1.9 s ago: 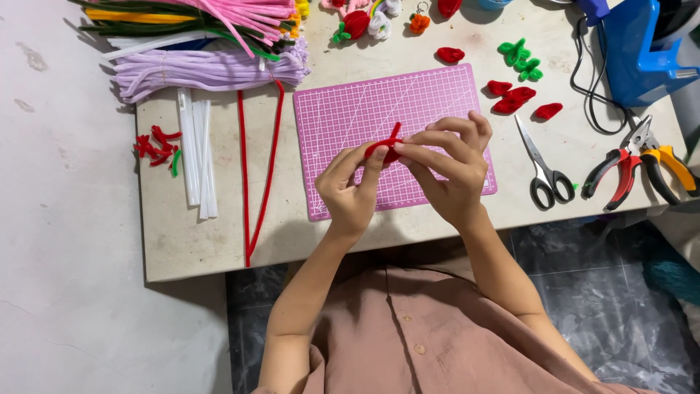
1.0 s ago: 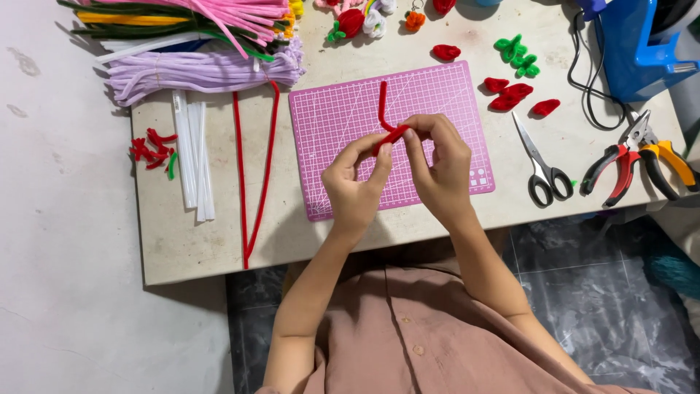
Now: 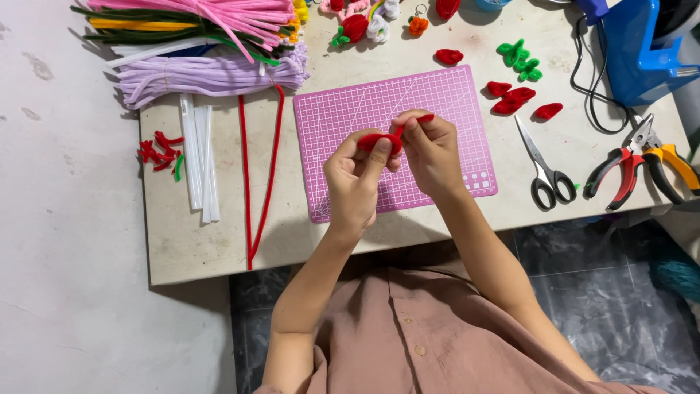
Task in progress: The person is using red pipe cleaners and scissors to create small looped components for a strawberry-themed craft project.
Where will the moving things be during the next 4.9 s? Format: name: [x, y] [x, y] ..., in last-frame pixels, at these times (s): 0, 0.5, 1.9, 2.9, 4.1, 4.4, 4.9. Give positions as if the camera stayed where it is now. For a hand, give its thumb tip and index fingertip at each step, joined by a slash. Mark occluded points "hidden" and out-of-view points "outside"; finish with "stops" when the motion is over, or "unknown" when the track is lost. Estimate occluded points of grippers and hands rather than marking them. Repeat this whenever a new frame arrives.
red pipe cleaner petal: [380, 142] [376, 144] [381, 138] [384, 140] [385, 150] [381, 152] [361, 143]
left hand: [387, 139]/[389, 134] [387, 141]/[383, 138] [390, 132]/[384, 127] [394, 136]/[392, 130] [392, 144]/[393, 141] [386, 147]/[390, 148] [369, 144]/[367, 138]
right hand: [409, 120]/[391, 124] [449, 137]/[432, 127] [404, 139]/[403, 142] [430, 128]/[435, 117] [402, 151]/[396, 141] [409, 137]/[408, 140] [532, 184]/[551, 176]

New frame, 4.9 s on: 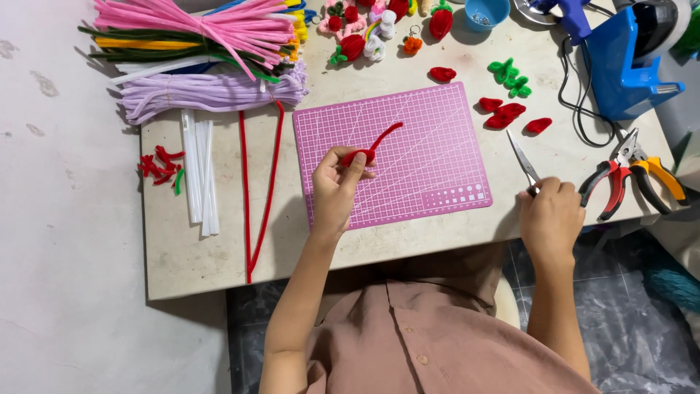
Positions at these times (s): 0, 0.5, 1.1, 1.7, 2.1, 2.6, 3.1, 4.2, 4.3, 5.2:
red pipe cleaner petal: [358, 158] [363, 179] [376, 200] [365, 189] [364, 189] [368, 193] hidden hidden [338, 178] [378, 172]
black-handled scissors: [536, 182] [537, 201] [422, 229] [440, 217] [524, 184] [518, 188] stops
left hand: [365, 158]/[363, 153] [369, 175]/[364, 177] [394, 202]/[378, 197] [381, 189]/[369, 183] [376, 193]/[367, 185] [382, 194]/[370, 189] [378, 203]/[364, 192] [351, 180]/[337, 154] [343, 180]/[334, 173] [384, 175]/[384, 160]
right hand: [524, 195]/[543, 188] [543, 228]/[560, 236] [436, 281]/[424, 256] [434, 244]/[444, 258] [524, 210]/[548, 212] [462, 106]/[458, 100] [240, 163]/[241, 160] [282, 161]/[269, 142] [343, 136]/[331, 122] [387, 170]/[388, 166]

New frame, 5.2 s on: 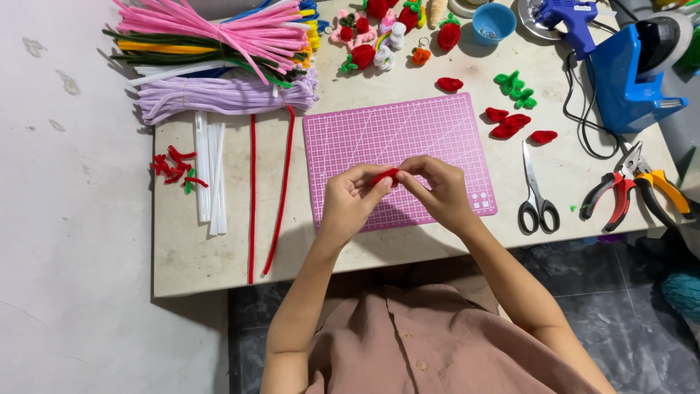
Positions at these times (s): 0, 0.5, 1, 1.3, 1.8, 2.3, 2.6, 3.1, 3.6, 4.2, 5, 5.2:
red pipe cleaner petal: [387, 176] [398, 181] [391, 178] [396, 182] [389, 176] [391, 178] [386, 172] [393, 170] [471, 70] [467, 72] stops
long red pipe cleaner with hooked end: [283, 192] [283, 192] [283, 192] [283, 192] [283, 192] [283, 192] [283, 192] [283, 192] [286, 183] [270, 183] [418, 199] [415, 205]
left hand: [393, 180]/[393, 165] [396, 188]/[396, 174] [390, 184]/[386, 170] [393, 186]/[389, 181] [383, 178]/[378, 168] [386, 178]/[384, 171] [381, 174]/[376, 164] [388, 180]/[380, 166] [293, 180]/[274, 166] [269, 185]/[268, 185] [317, 215]/[318, 213] [327, 222]/[329, 213]
right hand: [396, 175]/[397, 171] [410, 179]/[425, 167] [400, 181]/[399, 169] [396, 185]/[403, 171] [405, 180]/[405, 166] [391, 187]/[390, 173] [391, 181]/[393, 163] [406, 182]/[418, 163] [476, 78]/[480, 69] [484, 77]/[473, 71] [431, 199]/[431, 196] [427, 205]/[428, 202]

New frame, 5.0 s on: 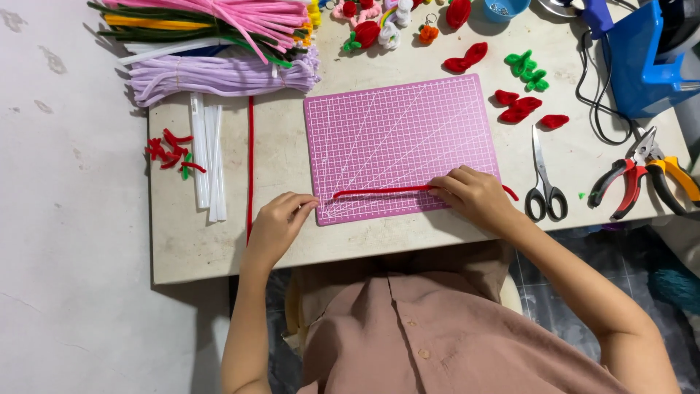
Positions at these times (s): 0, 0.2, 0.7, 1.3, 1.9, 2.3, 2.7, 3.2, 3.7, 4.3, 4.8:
long red pipe cleaner with hooked end: [421, 188] [418, 195] [409, 206] [422, 214] [419, 195] [436, 183] [369, 175] [374, 178] [483, 117] [401, 145] [397, 150]
left hand: [317, 204]/[318, 203] [327, 212]/[329, 203] [321, 217]/[324, 211] [323, 219]/[323, 219] [340, 213]/[343, 210] [360, 194]/[360, 191] [365, 169]/[362, 165] [360, 168]/[365, 163] [397, 172]/[400, 165] [404, 143]/[405, 140] [390, 139]/[391, 137]
right hand: [434, 189]/[435, 186] [430, 195]/[431, 192] [418, 204]/[419, 200] [360, 217]/[359, 213] [353, 210]/[357, 206] [364, 188]/[367, 187] [377, 188]/[372, 181] [386, 186]/[385, 196] [417, 150]/[419, 158] [412, 141]/[410, 135] [402, 161]/[400, 160]

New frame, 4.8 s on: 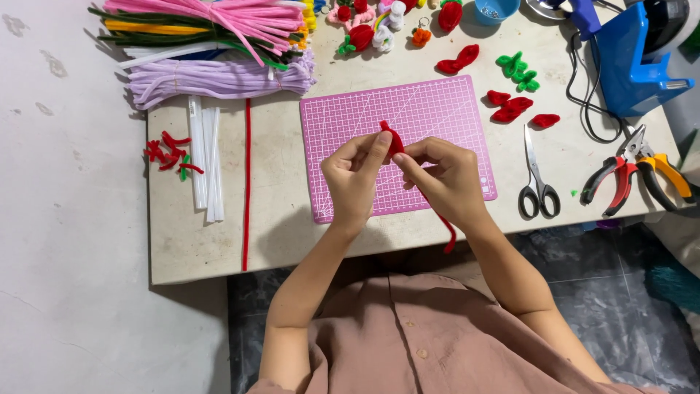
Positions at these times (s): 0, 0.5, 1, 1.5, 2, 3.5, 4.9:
long red pipe cleaner with hooked end: [394, 144] [395, 160] [416, 140] [412, 129] [410, 143] [385, 172] [389, 149]
left hand: [387, 135]/[389, 133] [397, 151]/[394, 141] [411, 149]/[413, 149] [414, 136]/[418, 133] [408, 136]/[416, 128] [388, 176]/[392, 174] [392, 145]/[391, 146]
right hand: [399, 157]/[398, 156] [407, 166]/[406, 162] [421, 140]/[419, 138] [421, 125]/[414, 121] [414, 123]/[413, 116] [392, 168]/[399, 170] [395, 152]/[391, 146]

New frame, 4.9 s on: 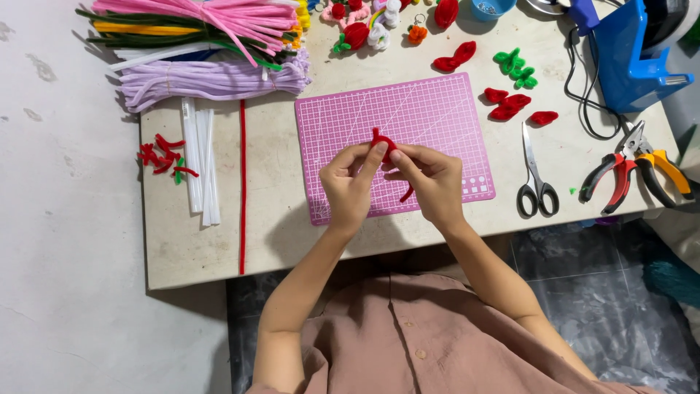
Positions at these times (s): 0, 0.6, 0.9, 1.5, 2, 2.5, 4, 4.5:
black-handled scissors: [533, 176] [533, 176] [533, 176] [533, 176] [533, 176] [533, 176] [539, 192] [532, 146]
long red pipe cleaner with hooked end: [386, 149] [390, 159] [392, 155] [389, 156] [386, 164] [396, 164] [393, 161] [397, 173]
left hand: [388, 145]/[388, 146] [390, 167]/[386, 148] [361, 143]/[383, 137] [381, 154]/[381, 152] [371, 160]/[372, 164] [386, 166]/[392, 155] [391, 165]/[390, 153] [399, 174]/[397, 167]
right hand: [392, 152]/[388, 146] [402, 161]/[399, 167] [405, 158]/[402, 163] [402, 160]/[399, 164] [401, 167]/[398, 173] [409, 168]/[404, 172] [536, 213]/[553, 226] [493, 173]/[493, 148]

